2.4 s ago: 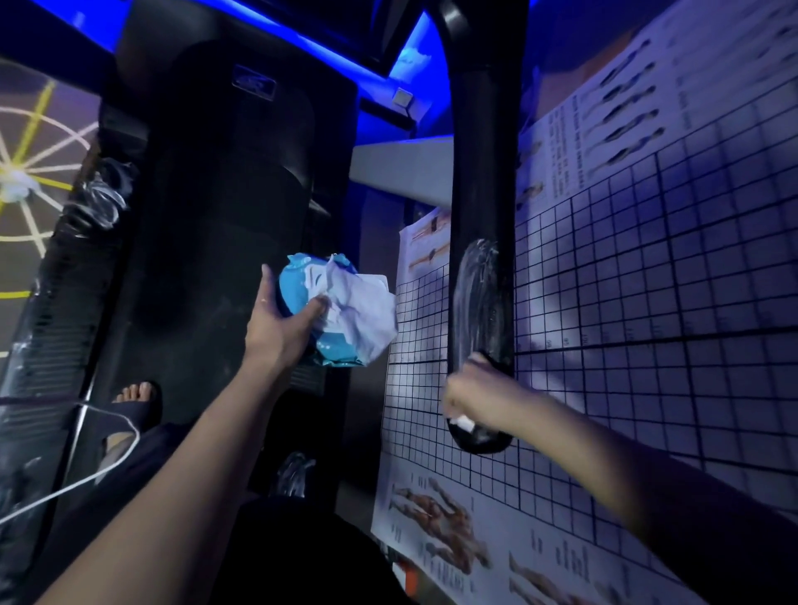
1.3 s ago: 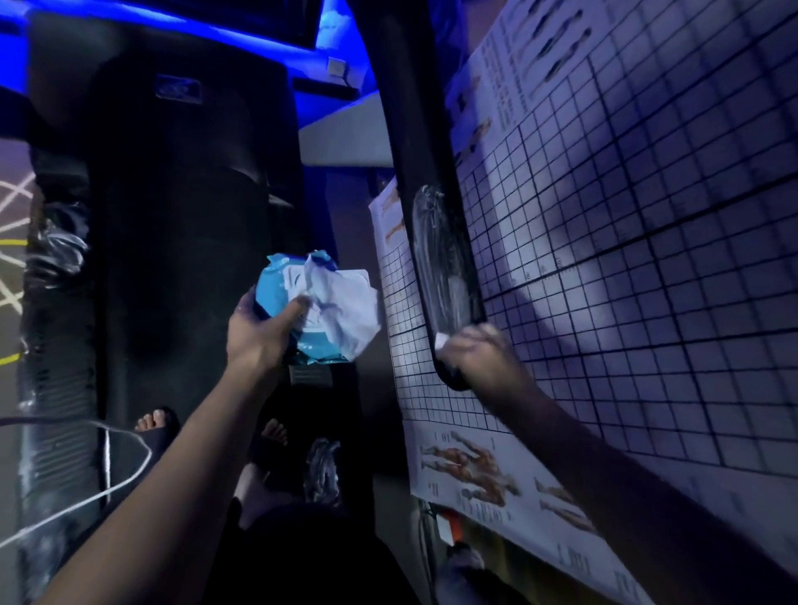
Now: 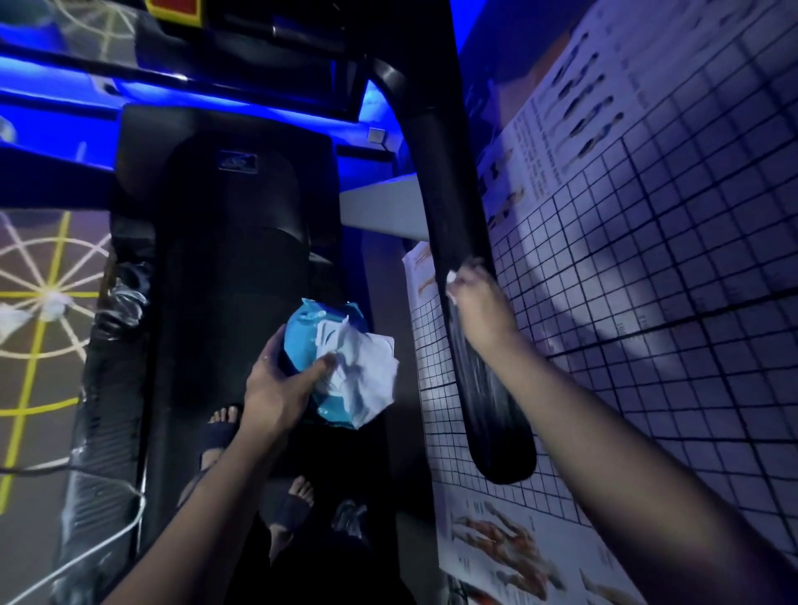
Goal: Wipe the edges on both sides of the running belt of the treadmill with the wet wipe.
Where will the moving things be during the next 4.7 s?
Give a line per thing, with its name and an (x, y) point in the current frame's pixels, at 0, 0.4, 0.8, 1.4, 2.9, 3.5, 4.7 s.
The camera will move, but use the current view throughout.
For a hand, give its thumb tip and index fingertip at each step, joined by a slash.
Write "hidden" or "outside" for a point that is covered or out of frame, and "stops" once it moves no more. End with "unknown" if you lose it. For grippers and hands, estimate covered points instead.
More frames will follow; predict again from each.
blue wet wipe pack: (327, 363) (316, 343) (323, 341) (317, 360) (353, 406) (360, 405) (193, 379)
white wet wipe: (453, 279) (461, 282) (458, 315) (454, 366) (464, 365) (485, 337) (378, 360)
white wet wipe: (363, 369) (350, 350) (355, 349) (354, 366) (389, 413) (397, 417) (244, 377)
left hand: (335, 354)/(295, 323) (327, 332)/(297, 305) (333, 331)/(303, 303) (328, 354)/(298, 327) (359, 400)/(324, 369) (367, 402)/(333, 366) (194, 382)/(168, 361)
right hand: (463, 309)/(460, 299) (467, 272)/(456, 270) (460, 359)/(448, 361) (455, 367)/(450, 379) (497, 409)/(485, 400) (540, 384)/(537, 364) (358, 371)/(358, 371)

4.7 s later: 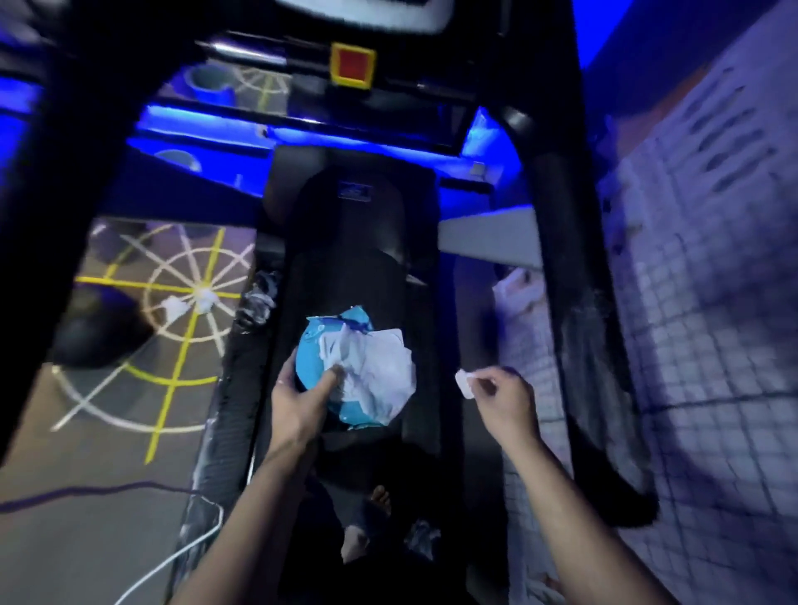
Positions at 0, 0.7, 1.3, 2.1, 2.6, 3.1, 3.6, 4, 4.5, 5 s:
blue wet wipe pack: (338, 367) (144, 386) (305, 337) (477, 355) (420, 332) (428, 333) (411, 326) (408, 326) (417, 331) (422, 340)
white wet wipe: (465, 383) (109, 258) (187, 334) stops
white wet wipe: (375, 372) (183, 369) (338, 339) (609, 358) (611, 205) (586, 309) (559, 299) (597, 303) (580, 337) (585, 359)
left hand: (340, 369)/(320, 350) (144, 385)/(125, 380) (303, 326)/(277, 307) (485, 339)/(460, 317) (424, 312)/(400, 296) (431, 315)/(409, 297) (413, 308)/(387, 291) (409, 309)/(383, 292) (420, 313)/(396, 295) (427, 324)/(400, 302)
right hand: (469, 382)/(468, 382) (170, 262)/(180, 259) (339, 329)/(356, 307) (664, 334)/(651, 338) (619, 245)/(624, 230) (605, 335)/(601, 315) (587, 346)/(581, 319) (622, 317)/(610, 300) (573, 366)/(573, 338) (594, 375)/(581, 355)

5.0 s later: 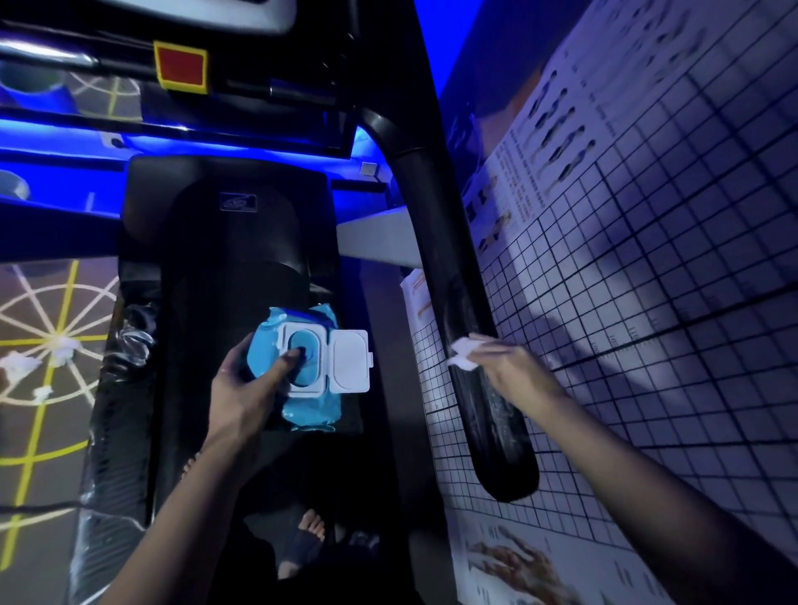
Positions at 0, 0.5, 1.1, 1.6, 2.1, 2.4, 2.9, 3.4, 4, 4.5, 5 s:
blue wet wipe pack: (298, 367) (312, 367) (322, 381) (337, 382) (347, 388) (364, 398) (366, 400) (361, 414) (327, 434) (297, 406) (289, 412)
white wet wipe: (466, 353) (482, 368) (496, 321) (486, 379) (483, 446) (532, 396) (523, 421) (502, 449) (489, 529) (462, 410) (464, 406)
left hand: (298, 350)/(270, 328) (310, 351)/(284, 332) (322, 364)/(294, 343) (340, 363)/(312, 341) (350, 374)/(324, 353) (368, 384)/(340, 362) (369, 387)/(343, 365) (362, 403)/(337, 382) (321, 421)/(294, 402) (290, 392)/(270, 378) (281, 395)/(257, 379)
right hand: (473, 367)/(464, 348) (508, 376)/(482, 368) (505, 343)/(485, 325) (491, 412)/(466, 394) (499, 467)/(481, 461) (540, 417)/(525, 390) (529, 448)/(511, 426) (525, 492)/(493, 473) (491, 560)/(483, 546) (471, 402)/(449, 398) (469, 393)/(447, 398)

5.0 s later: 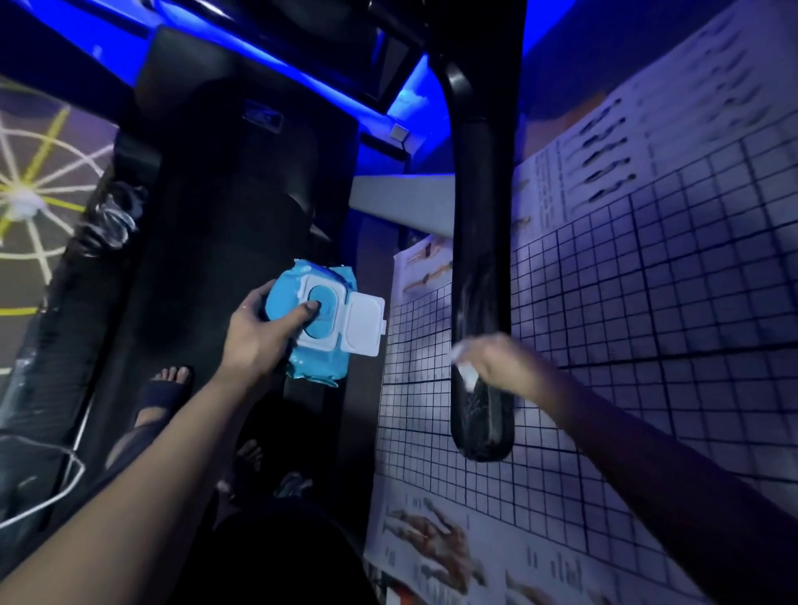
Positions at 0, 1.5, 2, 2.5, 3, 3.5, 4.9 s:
blue wet wipe pack: (314, 321) (324, 350) (324, 340) (331, 341) (331, 334) (324, 353) (332, 358)
white wet wipe: (465, 368) (451, 382) (459, 382) (449, 386) (444, 411) (430, 405) (455, 368)
left hand: (316, 301)/(288, 281) (332, 333)/(297, 308) (328, 323)/(293, 299) (337, 327)/(301, 299) (337, 323)/(302, 294) (329, 341)/(293, 313) (340, 345)/(308, 316)
right hand: (474, 357)/(451, 357) (463, 371)/(461, 374) (466, 370)/(453, 376) (456, 370)/(446, 372) (450, 401)/(438, 405) (449, 403)/(435, 403) (475, 388)/(449, 380)

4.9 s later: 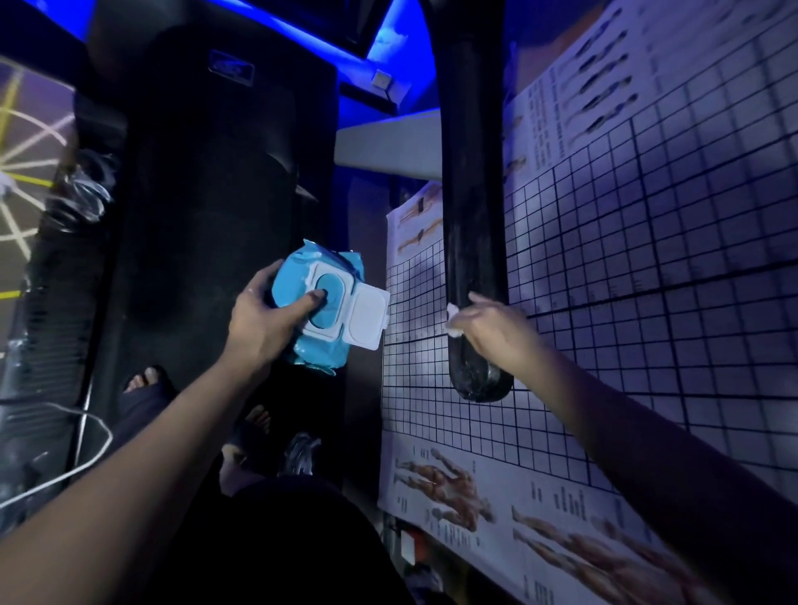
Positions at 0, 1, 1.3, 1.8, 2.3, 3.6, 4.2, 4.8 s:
blue wet wipe pack: (319, 306) outside outside (245, 230) (347, 295) (318, 379) (275, 395) (258, 390)
white wet wipe: (454, 319) hidden hidden outside stops
white wet wipe: hidden hidden hidden hidden hidden hidden (323, 358) (490, 308)
left hand: (325, 290)/(290, 264) outside outside (215, 183)/(204, 175) (338, 249)/(327, 187) (335, 310)/(294, 282) (294, 333)/(261, 276) (278, 328)/(245, 290)
right hand: (472, 330)/(445, 324) outside outside (247, 236)/(250, 222) (376, 288)/(384, 289) (353, 322)/(348, 307) (329, 376)/(319, 418) (592, 395)/(577, 396)

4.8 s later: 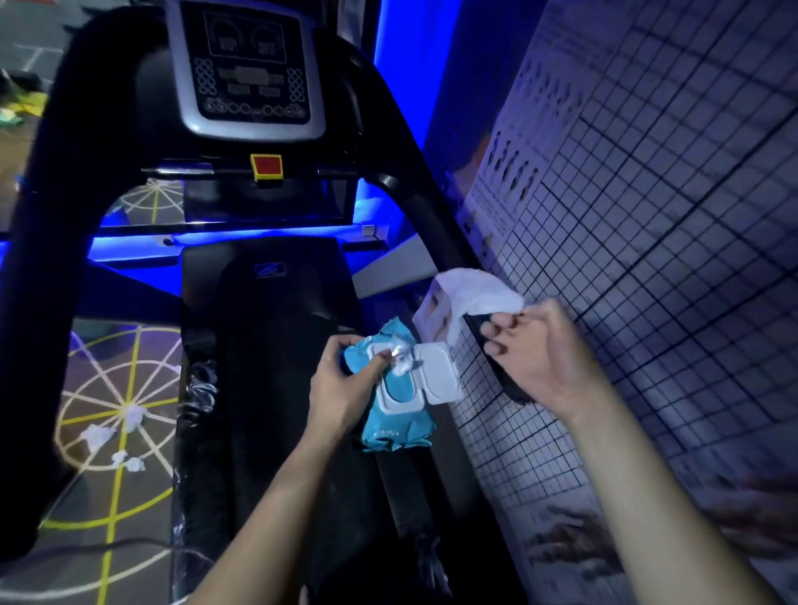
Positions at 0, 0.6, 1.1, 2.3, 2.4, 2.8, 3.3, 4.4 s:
blue wet wipe pack: (391, 388) (400, 394) (430, 341) (401, 355) (401, 360) (400, 358) (400, 367) (423, 391)
white wet wipe: (464, 297) (477, 348) (529, 303) (451, 292) (449, 269) (455, 295) (442, 285) (479, 311)
left hand: (391, 352)/(369, 347) (396, 360)/(376, 355) (423, 317)/(404, 317) (393, 338)/(377, 340) (392, 342)/(375, 345) (393, 340)/(376, 342) (394, 350)/(377, 350) (418, 372)/(402, 368)
right hand: (516, 310)/(509, 312) (508, 362)/(491, 349) (547, 312)/(543, 306) (448, 282)/(446, 278) (461, 261)/(456, 257) (453, 305)/(450, 302) (444, 274)/(442, 281) (495, 319)/(487, 318)

